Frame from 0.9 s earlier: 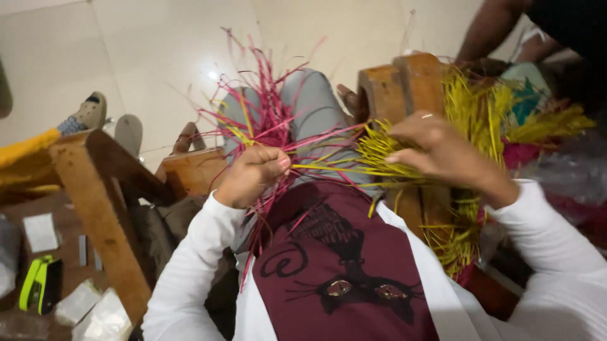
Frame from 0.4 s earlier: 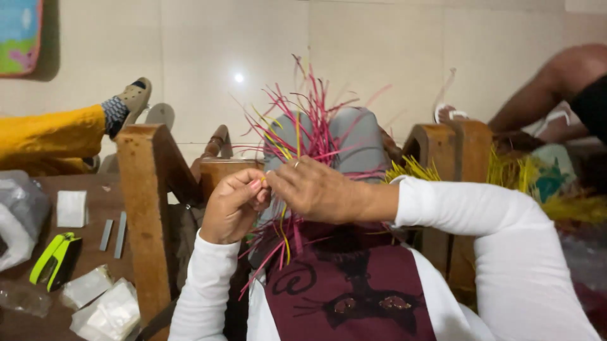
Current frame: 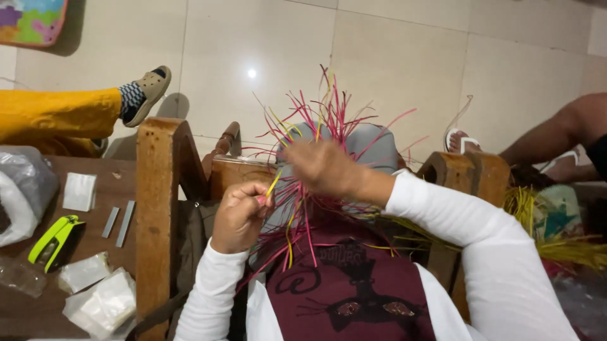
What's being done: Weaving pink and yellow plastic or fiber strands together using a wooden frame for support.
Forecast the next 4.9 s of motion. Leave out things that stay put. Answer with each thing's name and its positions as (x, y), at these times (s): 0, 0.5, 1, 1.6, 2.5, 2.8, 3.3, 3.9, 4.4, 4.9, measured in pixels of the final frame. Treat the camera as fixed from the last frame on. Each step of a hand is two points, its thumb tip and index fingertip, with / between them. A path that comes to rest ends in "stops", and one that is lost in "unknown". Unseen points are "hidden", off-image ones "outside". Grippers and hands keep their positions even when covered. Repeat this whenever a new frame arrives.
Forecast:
single yellow strand: (279, 176) (274, 160) (238, 160) (265, 2) (325, 129) (328, 135) (299, 161) (310, 155) (328, 142) (310, 145)
left hand: (266, 198)/(270, 203) (182, 224)/(199, 207) (93, 248)/(91, 254) (322, 147)/(323, 139) (242, 172)/(251, 180) (254, 179)/(262, 180) (300, 152)/(299, 150) (310, 152)/(310, 143) (295, 170)/(298, 179) (282, 165)/(286, 169)
right hand: (296, 160)/(290, 154) (362, 114)/(356, 113) (406, 85)/(402, 81) (329, 136)/(325, 132) (404, 87)/(403, 90) (410, 85)/(409, 87) (304, 168)/(311, 146) (320, 149)/(316, 151) (366, 117)/(368, 116) (408, 101)/(408, 97)

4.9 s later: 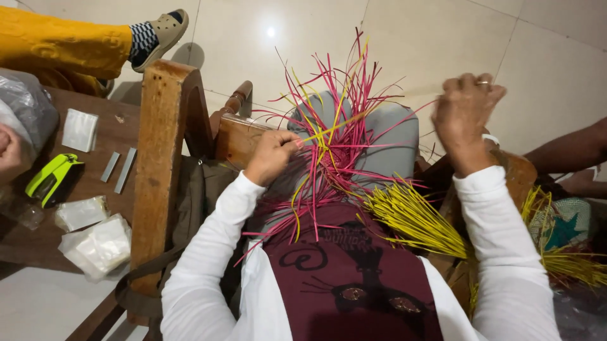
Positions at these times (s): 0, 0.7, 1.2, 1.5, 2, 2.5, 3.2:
single yellow strand: (332, 129) (319, 137) (318, 138) (318, 141) (318, 136) (322, 137) (315, 132)
pink and yellow woven strand piece: (328, 153) (318, 149) (315, 150) (315, 150) (317, 148) (321, 146) (315, 143)
left hand: (300, 145)/(303, 149) (314, 141)/(315, 137) (312, 147)/(315, 146) (314, 146)/(316, 145) (314, 146)/(316, 146) (317, 140)/(317, 145) (312, 138)/(309, 145)
right hand: (442, 98)/(443, 94) (319, 152)/(321, 141) (316, 156)/(317, 138) (318, 155)/(319, 137) (321, 145)/(317, 143) (327, 147)/(332, 143) (309, 156)/(310, 156)

